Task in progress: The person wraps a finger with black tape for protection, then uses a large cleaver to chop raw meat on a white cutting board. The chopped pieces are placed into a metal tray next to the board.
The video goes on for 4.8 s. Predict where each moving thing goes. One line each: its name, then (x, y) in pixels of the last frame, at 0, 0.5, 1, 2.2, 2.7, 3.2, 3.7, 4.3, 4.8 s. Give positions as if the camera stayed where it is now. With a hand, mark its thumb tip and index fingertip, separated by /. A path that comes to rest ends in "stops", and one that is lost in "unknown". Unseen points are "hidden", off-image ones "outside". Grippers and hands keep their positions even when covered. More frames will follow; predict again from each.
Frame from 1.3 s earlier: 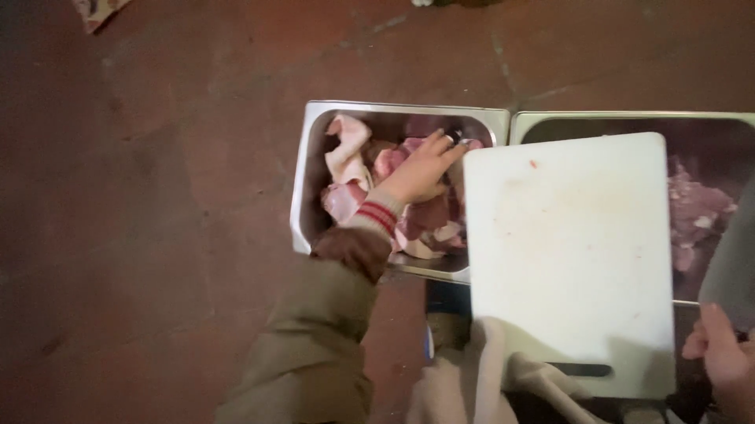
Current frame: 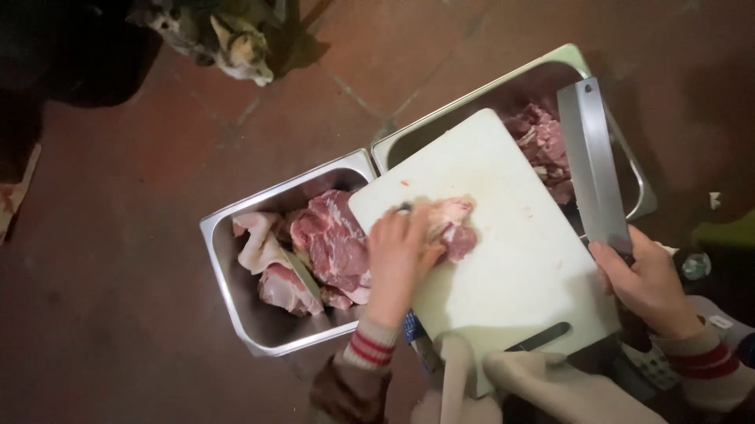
large steel cleaver: (593, 165) (589, 170) (545, 172) (522, 229) (503, 234) (479, 208) (449, 181) (484, 227) (512, 241)
long fatty strip of raw meat: (441, 228) (432, 222) (451, 226) (418, 248) stops
small slice of raw meat: hidden hidden hidden hidden (489, 210) (489, 210) (471, 182) (512, 171) (512, 171)
left hand: (440, 248)/(423, 211) (424, 217)/(418, 190) (421, 251)/(418, 249) (475, 222)/(476, 210) (477, 227)/(469, 231) (478, 226)/(471, 227) (479, 225)/(470, 226) (474, 230)/(464, 234) (476, 226)/(467, 231)
right hand: (594, 246)/(606, 269) (592, 250)/(600, 268) (582, 254)/(585, 281) (581, 291)/(567, 265) (588, 299)/(579, 290) (551, 268)/(543, 261) (520, 245)/(515, 233) (555, 286)/(548, 279) (577, 300)/(569, 289)

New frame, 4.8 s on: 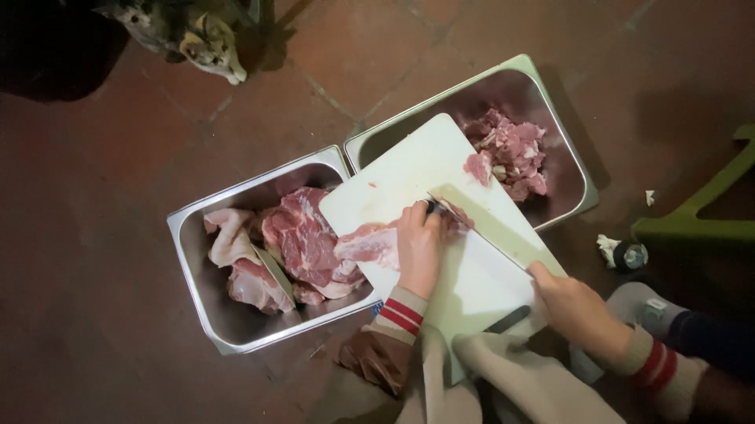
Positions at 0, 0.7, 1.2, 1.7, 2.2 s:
large steel cleaver: (478, 232) (502, 197) (406, 180) (453, 207) (457, 162)
small slice of raw meat: (459, 214) (459, 214) (459, 214) (459, 214) (459, 171)
left hand: (446, 219)/(437, 223) (434, 221)/(426, 220) (443, 233)/(431, 228) stops
right hand: (535, 284)/(528, 275) (544, 263)/(554, 273) (470, 229)/(467, 221) (511, 261)/(512, 258) (499, 230)/(497, 215)

